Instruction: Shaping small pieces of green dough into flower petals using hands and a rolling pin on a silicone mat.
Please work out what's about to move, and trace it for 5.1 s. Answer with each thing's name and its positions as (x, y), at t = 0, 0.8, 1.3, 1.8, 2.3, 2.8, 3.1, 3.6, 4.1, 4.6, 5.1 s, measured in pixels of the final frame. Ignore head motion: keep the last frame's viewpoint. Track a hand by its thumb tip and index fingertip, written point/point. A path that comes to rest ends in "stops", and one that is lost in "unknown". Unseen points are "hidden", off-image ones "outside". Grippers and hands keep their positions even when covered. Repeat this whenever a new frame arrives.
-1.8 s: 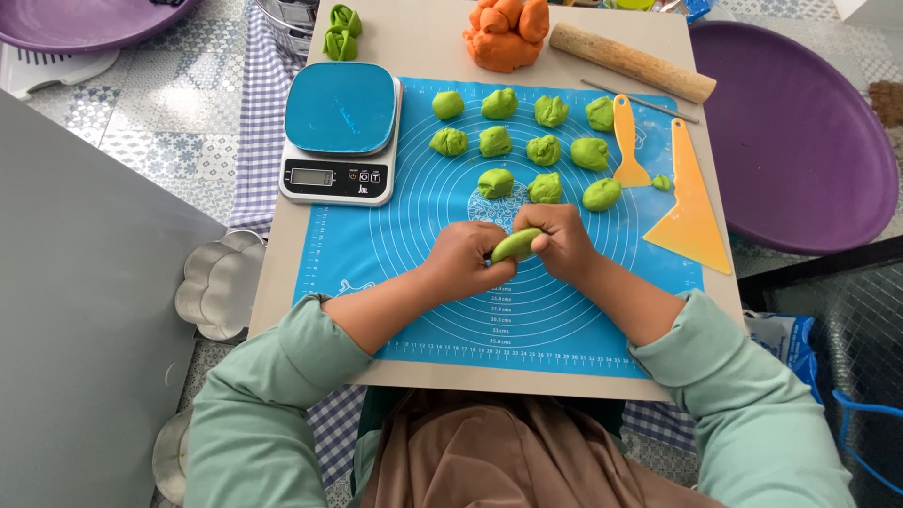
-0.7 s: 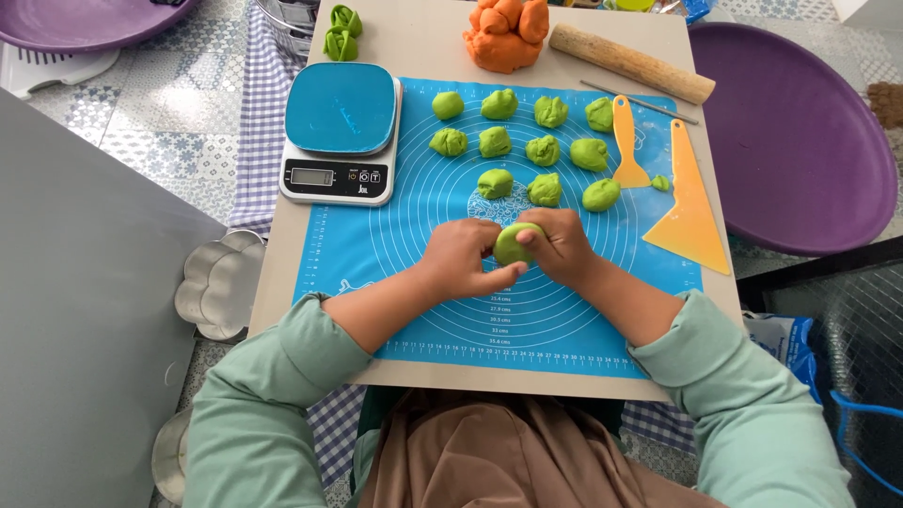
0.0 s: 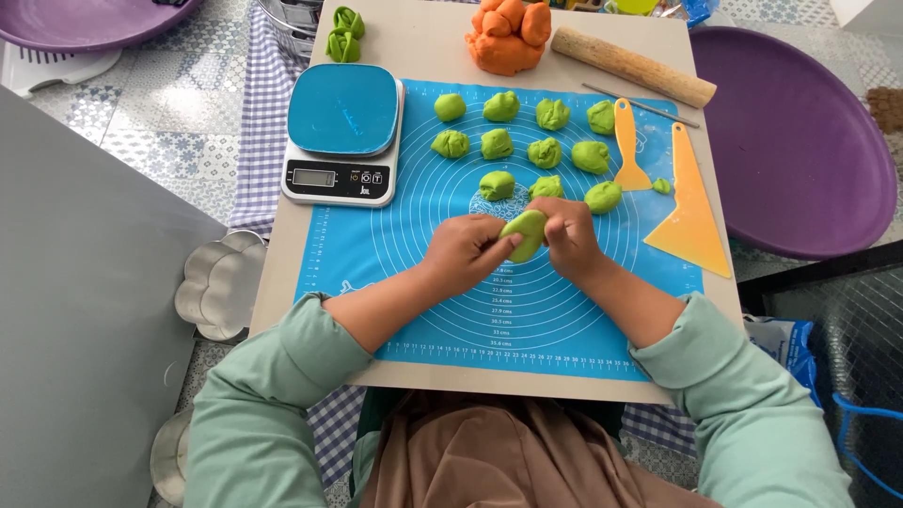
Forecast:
green dough disc: (523, 236) (520, 265) (520, 263) (520, 252) (520, 251) (516, 235) (523, 243) (523, 232) (517, 236) (522, 214) (508, 214)
left hand: (516, 235)/(497, 255) (538, 287)/(501, 277) (531, 281)/(500, 282) (524, 266)/(495, 274) (522, 261)/(496, 272) (520, 242)/(492, 260) (533, 257)/(511, 259) (527, 246)/(513, 241) (525, 252)/(514, 243) (518, 233)/(508, 233) (508, 216)/(502, 228)
right hand: (560, 224)/(524, 230) (518, 242)/(540, 254) (530, 240)/(520, 250) (557, 237)/(513, 237) (538, 238)/(502, 217) (586, 211)/(516, 201) (538, 195)/(536, 232) (543, 180)/(537, 221) (531, 203)/(540, 234) (532, 205)/(538, 233) (527, 210)/(535, 247)

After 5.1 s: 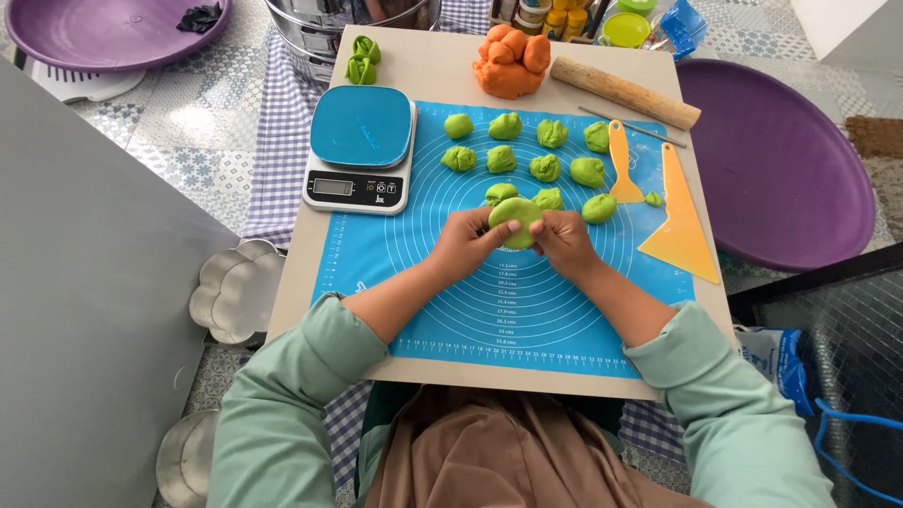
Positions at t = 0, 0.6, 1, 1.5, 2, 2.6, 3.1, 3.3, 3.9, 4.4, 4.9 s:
green dough disc: (515, 222) (515, 236) (517, 232) (518, 237) (519, 238) (516, 251) (512, 245) (501, 245) (489, 263) (486, 252) (486, 253)
left hand: (516, 223)/(509, 235) (521, 245)/(513, 254) (522, 243)/(513, 246) (520, 249)/(509, 254) (520, 248)/(506, 259) (522, 254)/(509, 262) (520, 238)/(513, 247) (500, 208)/(502, 219) (509, 207)/(496, 239) (471, 196)/(500, 213) (468, 187)/(495, 214)
right hand: (533, 217)/(540, 253) (526, 227)/(544, 243) (534, 214)/(545, 248) (529, 223)/(544, 249) (539, 226)/(532, 242) (522, 228)/(539, 248) (519, 224)/(532, 245) (507, 228)/(512, 251) (482, 269)/(510, 284) (485, 264)/(506, 270) (480, 268)/(490, 263)

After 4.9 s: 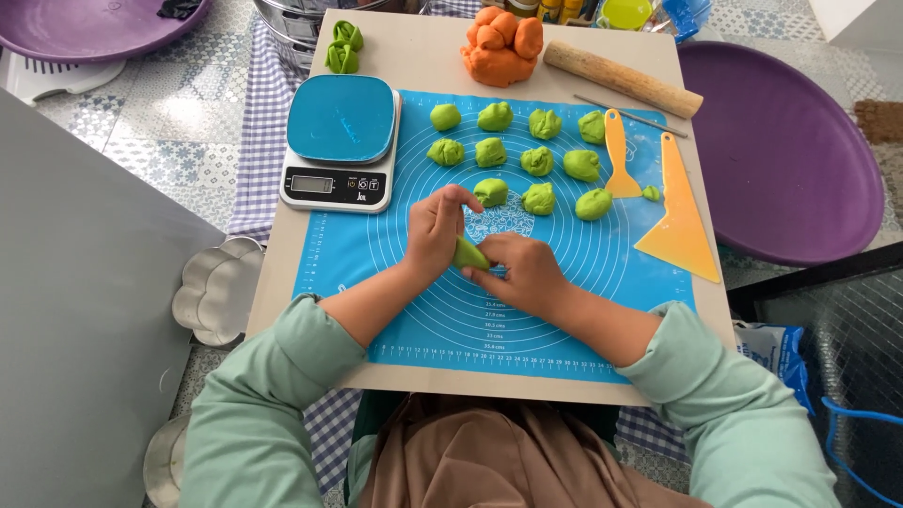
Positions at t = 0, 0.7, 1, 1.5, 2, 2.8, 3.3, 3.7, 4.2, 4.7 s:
left hand: (449, 184)/(479, 213) (450, 195)/(480, 213) (479, 202)/(489, 228) (484, 216)/(491, 207) (454, 193)/(476, 203) (450, 209)/(489, 196) (450, 190)/(478, 211) (484, 199)/(494, 226) (484, 202)/(496, 227) (461, 195)/(490, 210)
right hand: (464, 270)/(474, 264) (464, 276)/(475, 270) (465, 281)/(480, 284) (467, 276)/(477, 276) (463, 278)/(467, 267) (469, 272)/(474, 269) (457, 281)/(469, 273) (468, 275)/(477, 282) (472, 276)/(483, 286) (469, 275)/(487, 283)

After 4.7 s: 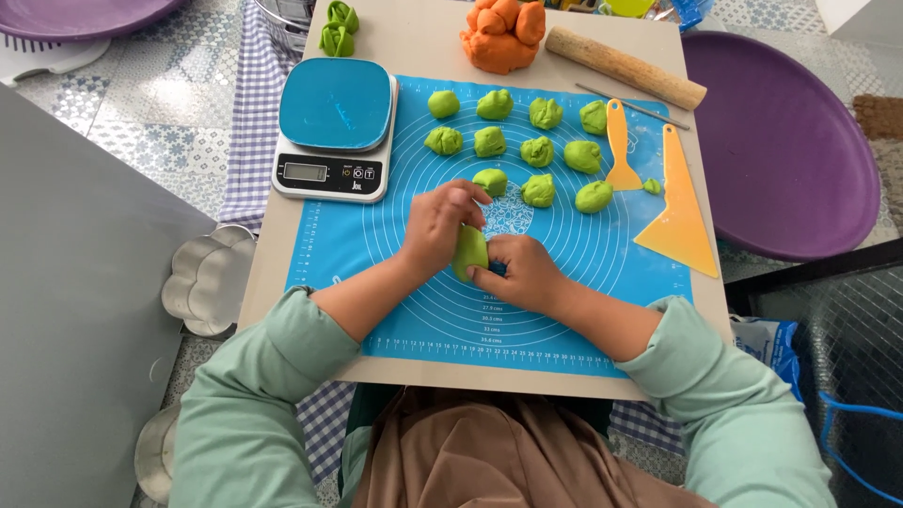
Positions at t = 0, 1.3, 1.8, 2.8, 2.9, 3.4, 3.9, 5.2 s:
green dough disc: (470, 253) (513, 248) (510, 261) (507, 268) (507, 267) (500, 271) stops
wooden rolling pin: (625, 68) (625, 68) (625, 68) (622, 63) (622, 63) (627, 61) (506, 226) (486, 261)
left hand: (461, 185)/(491, 201) (516, 256)/(498, 271) (519, 259)/(499, 272) (512, 277)/(518, 249) (515, 292)/(524, 250) (519, 267)/(496, 242) (465, 201)/(467, 173) (469, 213)/(430, 172)
right hand: (467, 268)/(486, 276) (532, 215)/(519, 239) (516, 206)/(515, 243) (655, 89)/(673, 67) (655, 84)/(668, 78) (659, 90)/(672, 67) (569, 243)/(573, 218) (535, 234)/(522, 181)

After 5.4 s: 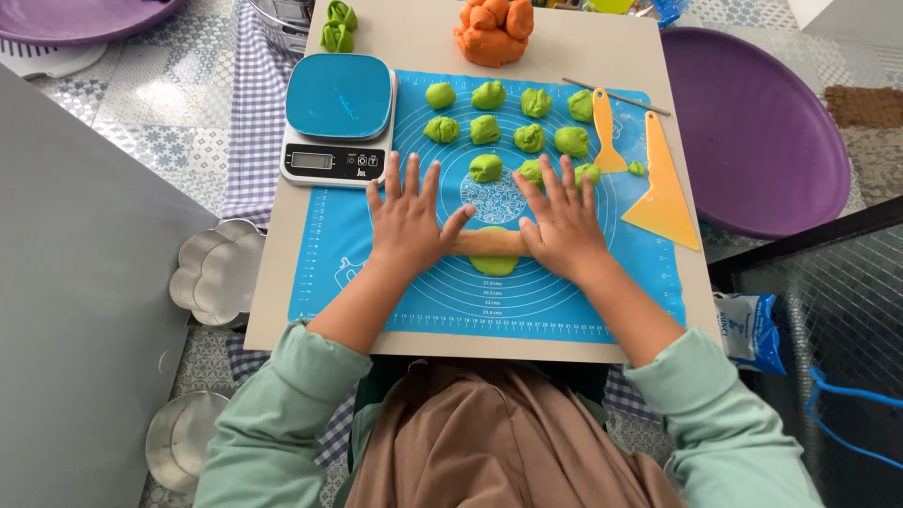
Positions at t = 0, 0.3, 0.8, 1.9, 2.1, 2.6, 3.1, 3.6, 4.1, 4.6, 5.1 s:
wooden rolling pin: (488, 243) (492, 256) (494, 261) (493, 248) (496, 257) (497, 277) (493, 226) (494, 250) (499, 291) (494, 222) (497, 261)
left hand: (473, 209)/(434, 167) (466, 232)/(442, 201) (471, 243)/(446, 192) (477, 215)/(431, 165) (477, 237)/(436, 187) (480, 275)/(441, 222) (472, 167)/(420, 120) (477, 226)/(433, 183) (478, 308)/(444, 251) (483, 161)/(433, 108) (482, 263)/(463, 210)
right hand: (525, 224)/(515, 175) (527, 243)/(518, 200) (523, 251)/(528, 206) (519, 223)/(529, 175) (520, 235)/(529, 189) (523, 271)/(544, 222) (524, 179)/(556, 117) (505, 228)/(530, 180) (514, 314)/(543, 254) (510, 172)/(549, 118) (505, 279)/(517, 231)

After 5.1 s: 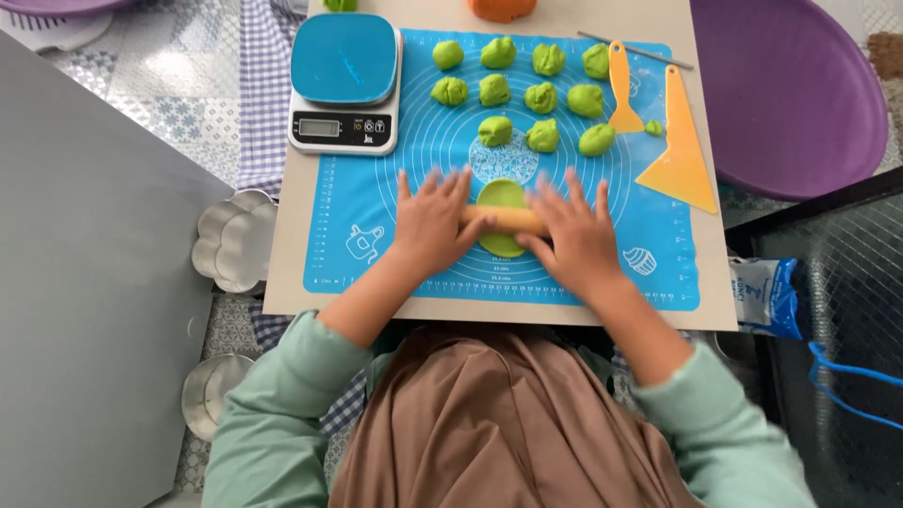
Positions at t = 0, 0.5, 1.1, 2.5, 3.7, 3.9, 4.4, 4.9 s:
green dough disc: (502, 217) (502, 219) (519, 224) (497, 222) stops
wooden rolling pin: (504, 219) (657, 228) (655, 220) (503, 194) (500, 194) (498, 179) (503, 228) (503, 217)
left hand: (490, 223)/(470, 169) (496, 195)/(509, 168) (512, 203)/(519, 199) (493, 127)/(450, 81) (495, 153)/(442, 95) (491, 114)/(436, 60) (488, 231)/(450, 175) (485, 216)/(447, 151)
right hand: (513, 239)/(525, 190) (662, 248)/(690, 222) (657, 245)/(691, 218) (534, 163)/(549, 110) (523, 153)/(547, 94) (516, 128)/(560, 68) (517, 238)/(548, 183) (518, 216)/(542, 159)

